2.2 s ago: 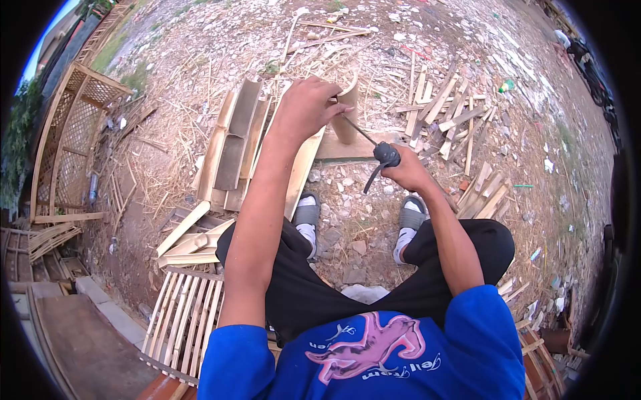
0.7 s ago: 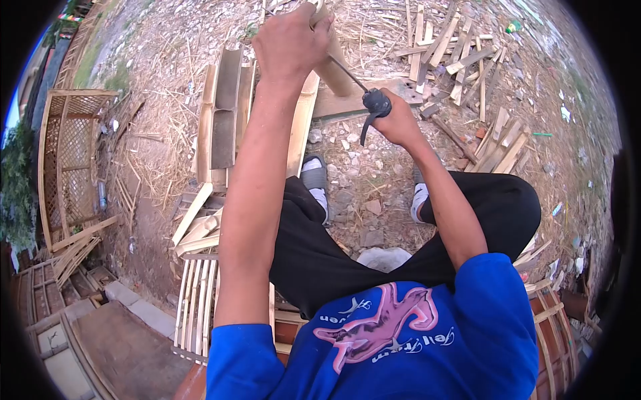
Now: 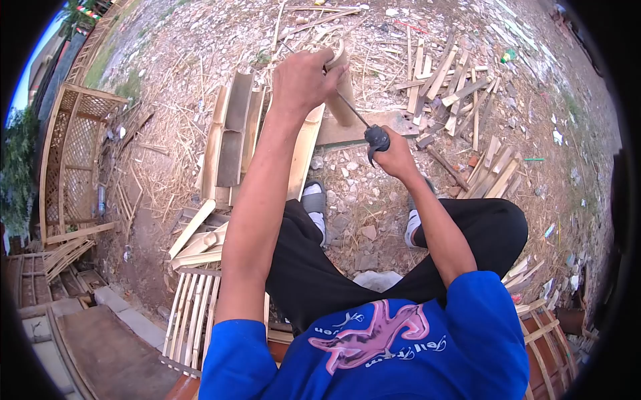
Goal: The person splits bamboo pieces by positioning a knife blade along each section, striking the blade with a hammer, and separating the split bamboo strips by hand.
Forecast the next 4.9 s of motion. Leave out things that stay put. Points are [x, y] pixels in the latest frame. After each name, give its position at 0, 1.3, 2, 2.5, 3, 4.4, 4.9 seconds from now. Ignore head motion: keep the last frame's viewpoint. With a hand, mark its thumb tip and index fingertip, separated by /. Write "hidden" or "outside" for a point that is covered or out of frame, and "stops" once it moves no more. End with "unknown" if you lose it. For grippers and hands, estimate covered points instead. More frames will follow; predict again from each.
machete with black handle: [355, 112] [359, 120] [355, 124] [357, 123] [399, 78] [371, 128] [373, 127]
pale bamboo section: [340, 92] [337, 98] [338, 99] [346, 93] [380, 43] [359, 91] [363, 82]
left hand: [343, 67]/[327, 62] [352, 76]/[337, 65] [336, 46]/[320, 53] [359, 50]/[341, 44] [201, 6]/[220, 5] [358, 52]/[344, 53] [383, 51]/[362, 36]
right hand: [371, 150]/[374, 137] [385, 156]/[386, 143] [373, 156]/[378, 140] [368, 161]/[374, 143] [398, 135]/[402, 121] [381, 163]/[390, 146] [382, 163]/[390, 149]

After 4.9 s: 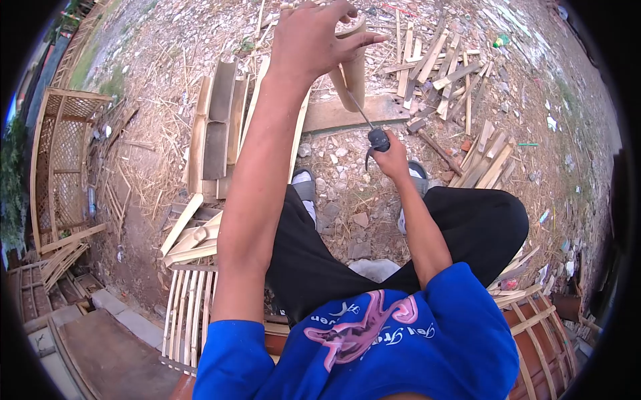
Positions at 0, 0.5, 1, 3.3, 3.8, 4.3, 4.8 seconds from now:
machete with black handle: [362, 112] [380, 68] [360, 115] [361, 119] [361, 135] [368, 148] [379, 160]
pale bamboo section: [351, 65] [379, 15] [353, 65] [350, 65] [355, 69] [364, 57] [352, 60]
left hand: [371, 30]/[348, 15] [165, 9]/[186, 8] [335, 43]/[314, 19] outside [360, 17]/[339, 24] [373, 11]/[351, 8] [331, 5]/[328, 6]
right hand: [372, 149]/[380, 134] [371, 123]/[380, 113] [369, 153]/[374, 142] [353, 150]/[360, 143] [358, 168]/[368, 157] [369, 185]/[373, 181] [371, 200]/[376, 196]

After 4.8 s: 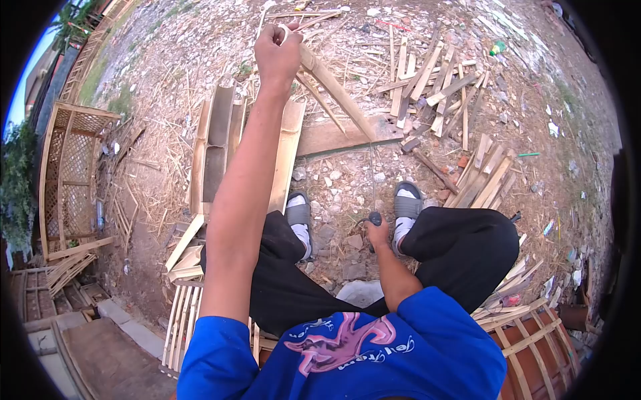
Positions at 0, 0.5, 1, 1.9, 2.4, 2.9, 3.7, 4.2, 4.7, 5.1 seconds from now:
machete with black handle: [373, 182] [371, 187] [377, 178] [380, 179] [378, 180] [357, 166] [350, 165] [352, 164] [357, 165] [358, 164]
pale bamboo section: [329, 88] [290, 103] [274, 135] [137, 249] [194, 268] stops
narrow bamboo half-section: hidden [265, 157] [265, 157] [265, 157] [265, 157] [265, 157] [257, 150] [249, 152] stops
left hand: [299, 35]/[297, 38] [239, 70]/[226, 67] [211, 147]/[210, 140] [151, 299]/[149, 303] [239, 268]/[238, 267] [236, 229]/[230, 225] [255, 199]/[252, 203] [248, 202]/[241, 204] [284, 206]/[271, 200] [274, 191]/[271, 193]
right hand: [365, 222]/[370, 218] [365, 220]/[373, 215] [368, 209]/[373, 207] [370, 207]/[374, 207] [370, 209]/[375, 207] [364, 209]/[378, 196] [364, 199]/[369, 187] [366, 205]/[373, 192] [365, 214]/[378, 199] [364, 215]/[379, 199]

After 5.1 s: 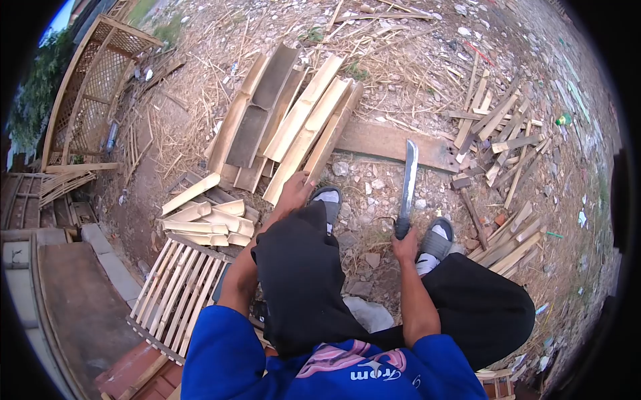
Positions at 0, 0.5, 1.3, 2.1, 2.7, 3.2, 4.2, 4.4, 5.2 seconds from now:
machete with black handle: [409, 185] [413, 187] [411, 212] [411, 212] [410, 188] [409, 186] hidden hidden [574, 164]
wide bamboo half-section: [334, 135] [321, 66] [512, 86] [409, 98] [401, 130] [394, 116] [391, 107] [408, 115] [446, 131]
left hand: [313, 183]/[308, 182] [294, 105]/[290, 100] [424, 152]/[408, 124] [461, 94]/[425, 13] [433, 112]/[372, 84] [390, 113]/[374, 72] [407, 72]/[397, 62] [440, 64]/[427, 57] [496, 77]/[465, 76]
right hand: [393, 237]/[413, 226] [392, 214]/[409, 206] [480, 108]/[510, 84] [395, 127]/[405, 103] [396, 216]/[420, 209] [393, 226]/[412, 218] [487, 177]/[504, 156] [469, 163]/[489, 140] [478, 201]/[491, 179]

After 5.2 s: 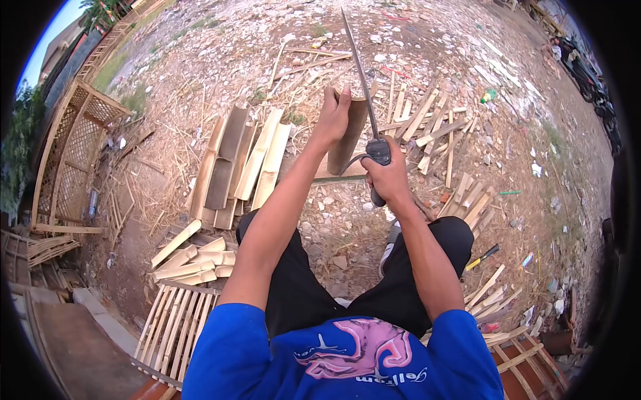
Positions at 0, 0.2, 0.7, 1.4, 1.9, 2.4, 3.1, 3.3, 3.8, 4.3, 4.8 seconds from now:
machete with black handle: [368, 100] [360, 105] [350, 100] [351, 93] [356, 99] [342, 82] [338, 93] [335, 100] [333, 117] [343, 112] [330, 136]
wide bamboo half-section: [350, 135] [347, 131] [344, 132] [344, 112] [348, 128] [348, 128] [358, 122] [359, 124] [362, 123] [361, 122] [347, 138]
wooden-handled sledge hammer: [425, 210] [425, 210] [425, 210] [425, 210] [425, 210] [407, 195] [435, 72] [389, 96] [388, 106] [398, 107] [376, 122]
left hand: [347, 87]/[341, 94] [339, 83]/[335, 95] [329, 82]/[323, 86] [330, 96]/[325, 104] [327, 126]/[318, 130] [317, 119]/[303, 120] [335, 136]/[313, 131] [337, 139]/[313, 133] [344, 142]/[320, 138] [339, 145]/[317, 138] [326, 164]/[304, 159]
right hand: [361, 159]/[370, 146] [359, 163]/[368, 151] [353, 151]/[362, 143] [331, 148]/[351, 133] [411, 138]/[408, 121] [411, 212]/[418, 202] [438, 114]/[441, 120] [417, 123]/[430, 128] [410, 131]/[425, 143] [410, 126]/[424, 145] [396, 131]/[407, 139]

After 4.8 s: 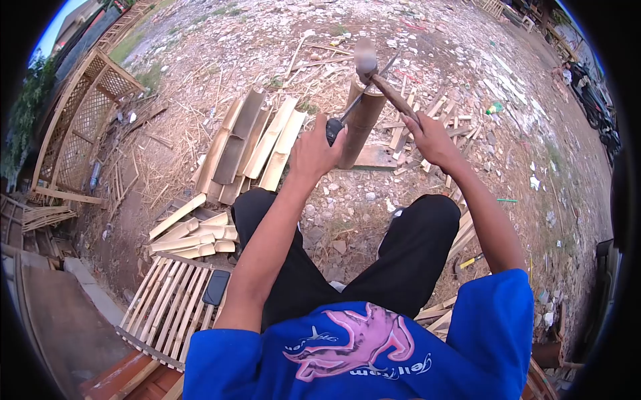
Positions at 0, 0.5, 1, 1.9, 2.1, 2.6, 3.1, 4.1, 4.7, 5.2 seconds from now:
machete with black handle: [358, 98] [339, 103] [322, 96] [342, 124] [352, 130] [350, 129] [354, 136] [351, 138] [336, 124] [345, 120]
wide bamboo half-section: [361, 122] [348, 125] [337, 121] [354, 127] [362, 127] [362, 126] [362, 131] [357, 132] [339, 118] [349, 114]
wooden-handled sledge hammer: [393, 97] [400, 83] [406, 53] [374, 84] [400, 38] [419, 47] [423, 71] [405, 112] hidden hidden
left hand: [344, 135]/[324, 128] [331, 144]/[312, 143] [315, 138]/[297, 140] [337, 158]/[320, 155] [346, 156]/[330, 153] [348, 155]/[329, 150] [351, 164]/[333, 159] [346, 164]/[328, 159] [341, 145]/[322, 150] [350, 144]/[328, 144]
right hand: [408, 110]/[416, 122] [412, 105]/[422, 120] [418, 82]/[427, 96] [391, 98]/[403, 108] [416, 64]/[422, 87] [434, 71]/[431, 93] [434, 92]/[436, 111] [412, 127]/[418, 138] [426, 201]/[434, 201] unknown

